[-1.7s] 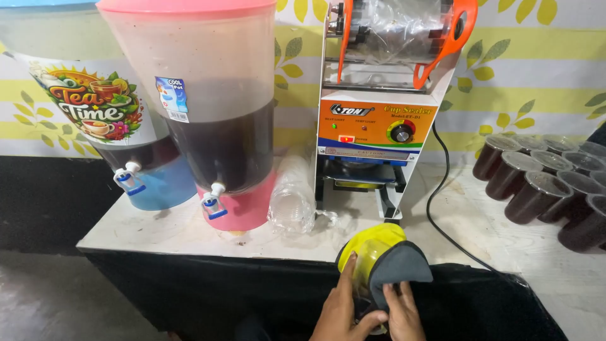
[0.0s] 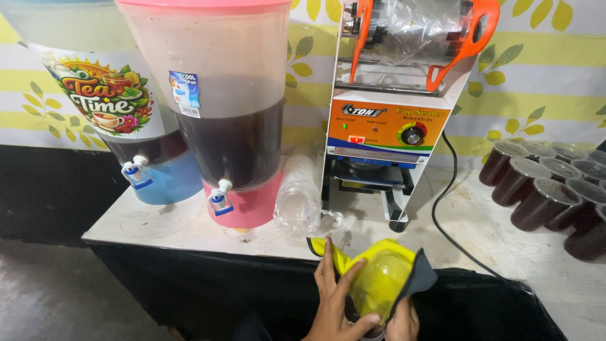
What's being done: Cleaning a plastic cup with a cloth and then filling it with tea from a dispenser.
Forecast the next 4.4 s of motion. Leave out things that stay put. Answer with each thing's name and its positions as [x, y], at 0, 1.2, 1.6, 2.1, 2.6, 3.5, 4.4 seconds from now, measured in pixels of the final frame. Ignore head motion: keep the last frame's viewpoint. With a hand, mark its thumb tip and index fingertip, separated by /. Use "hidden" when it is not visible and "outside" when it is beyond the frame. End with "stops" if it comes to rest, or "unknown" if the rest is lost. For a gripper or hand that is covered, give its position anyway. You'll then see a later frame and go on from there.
clear plastic cup: [377, 289] [366, 279] [361, 279] [366, 277] [369, 275] [365, 272] [366, 283]
yellow and grey cloth: hidden [376, 287] [383, 279] [389, 263] [395, 276] [402, 277] [389, 261]
left hand: [380, 314]/[365, 262] [373, 305]/[349, 254] [360, 301]/[347, 255] [364, 297]/[340, 247] [355, 286]/[355, 261] [373, 300]/[350, 257] [371, 298]/[356, 260]

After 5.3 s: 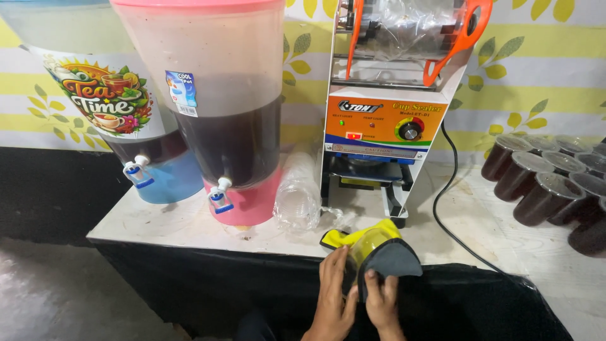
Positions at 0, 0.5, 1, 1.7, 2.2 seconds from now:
clear plastic cup: [367, 260] [365, 253] [359, 249] [362, 252] [373, 278]
yellow and grey cloth: [383, 254] [383, 265] [376, 270] [376, 263] [381, 251]
left hand: [358, 283]/[347, 248] [354, 273]/[344, 241] [351, 269]/[340, 237] [352, 274]/[346, 240] [363, 288]/[370, 259]
right hand: [373, 270]/[376, 259] [368, 278]/[373, 265] [364, 284]/[365, 281] [370, 280]/[377, 257] [386, 263]/[388, 240]

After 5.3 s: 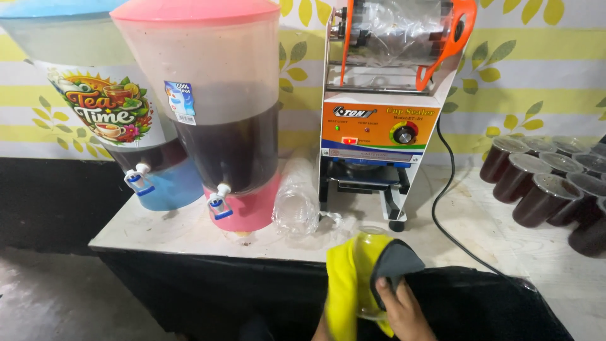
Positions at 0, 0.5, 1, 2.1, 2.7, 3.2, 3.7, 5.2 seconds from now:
clear plastic cup: [371, 273] [371, 277] [377, 275] [352, 289] [359, 295] [354, 305] [372, 312] [393, 293]
yellow and grey cloth: [365, 275] [365, 282] [372, 283] [350, 284] [361, 289] [346, 273] [352, 278] [358, 276]
right hand: [381, 276]/[383, 270] [360, 316]/[374, 291] [370, 319]/[380, 294] [340, 332]/[357, 292] [375, 281]/[371, 289] [373, 292]/[356, 274] [393, 277]/[389, 278] [398, 287]/[381, 263]

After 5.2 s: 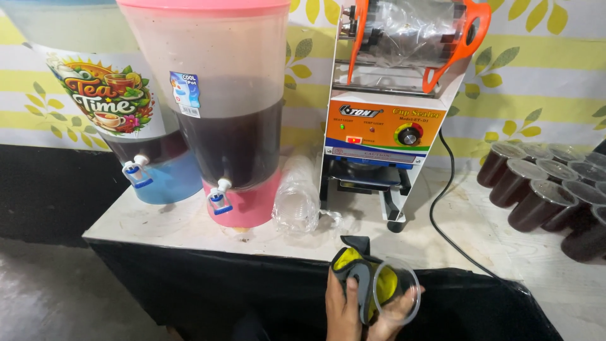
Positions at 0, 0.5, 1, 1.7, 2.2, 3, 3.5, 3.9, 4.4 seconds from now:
clear plastic cup: [390, 292] [381, 269] [372, 271] [359, 272] [342, 259] [355, 267] [350, 260] [366, 240] [380, 208]
yellow and grey cloth: [356, 275] [359, 276] [355, 277] [361, 284] [367, 285] [384, 277] [374, 282] [388, 255] [393, 228]
left hand: [350, 278]/[344, 254] [357, 273]/[354, 257] [342, 268]/[346, 254] [352, 269]/[341, 237] [336, 260]/[318, 232] [364, 270]/[338, 238] [362, 265]/[336, 236] [367, 249]/[354, 214] [387, 205]/[373, 184]
right hand: [396, 286]/[379, 262] [407, 276]/[374, 258] [368, 281]/[374, 254] [358, 282]/[367, 256] [374, 274]/[372, 264] [395, 295]/[382, 269] [387, 293]/[365, 268] [362, 270]/[386, 233] [400, 219]/[404, 200]

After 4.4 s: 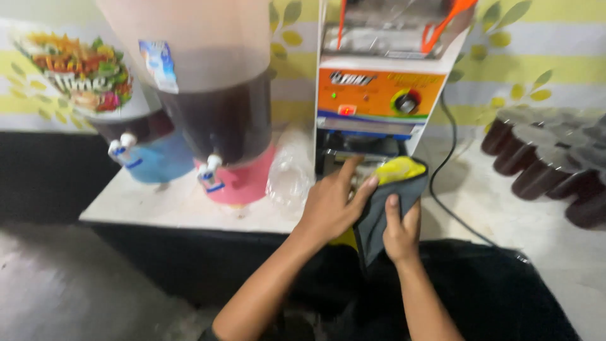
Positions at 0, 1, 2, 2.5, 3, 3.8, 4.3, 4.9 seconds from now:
clear plastic cup: [371, 185] [383, 169] [360, 192] [356, 193] [337, 188] [357, 203] [346, 198] [362, 198]
yellow and grey cloth: [386, 204] [405, 180] [377, 207] [358, 260] [359, 221] [369, 260] [378, 229] [374, 234]
left hand: [378, 181]/[364, 159] [401, 173]/[384, 167] [376, 189]/[346, 159] [364, 199]/[345, 161] [360, 187]/[322, 173] [370, 208]/[332, 173] [355, 197]/[330, 184] [367, 204]/[345, 175]
right hand: [393, 195]/[398, 175] [388, 191]/[400, 178] [378, 201]/[376, 186] [371, 212]/[353, 200] [353, 216]/[361, 201] [396, 214]/[380, 207] [368, 222]/[376, 209] [389, 201]/[372, 221]

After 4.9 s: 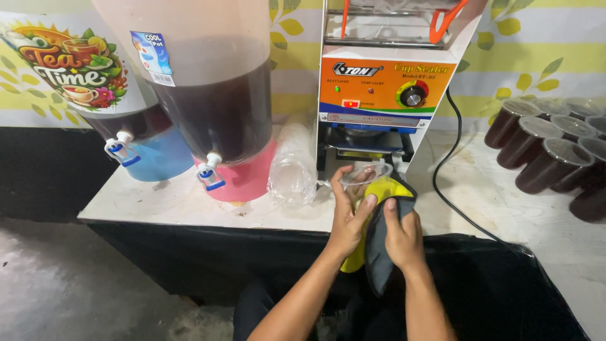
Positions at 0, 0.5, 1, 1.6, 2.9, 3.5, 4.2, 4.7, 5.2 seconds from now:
clear plastic cup: [369, 189] [377, 204] [367, 199] [351, 202] [346, 209] [354, 218] [345, 214] [324, 221] [309, 218]
yellow and grey cloth: [381, 225] [376, 234] [387, 210] [365, 230] [369, 242] [375, 241] [376, 237] [460, 185] [436, 184]
left hand: [375, 195]/[351, 166] [374, 196]/[347, 161] [360, 201]/[348, 182] [353, 203]/[345, 179] [352, 216]/[337, 183] [336, 219]/[353, 199] [343, 216]/[339, 197] [316, 214]/[314, 197] [316, 218]/[298, 194]
right hand: [397, 192]/[379, 212] [396, 183]/[375, 185] [392, 200]/[390, 195] [367, 222]/[362, 209] [374, 222]/[371, 204] [385, 220]/[379, 209] [387, 239]/[382, 236] [493, 162]/[482, 168] [393, 202]/[403, 198]

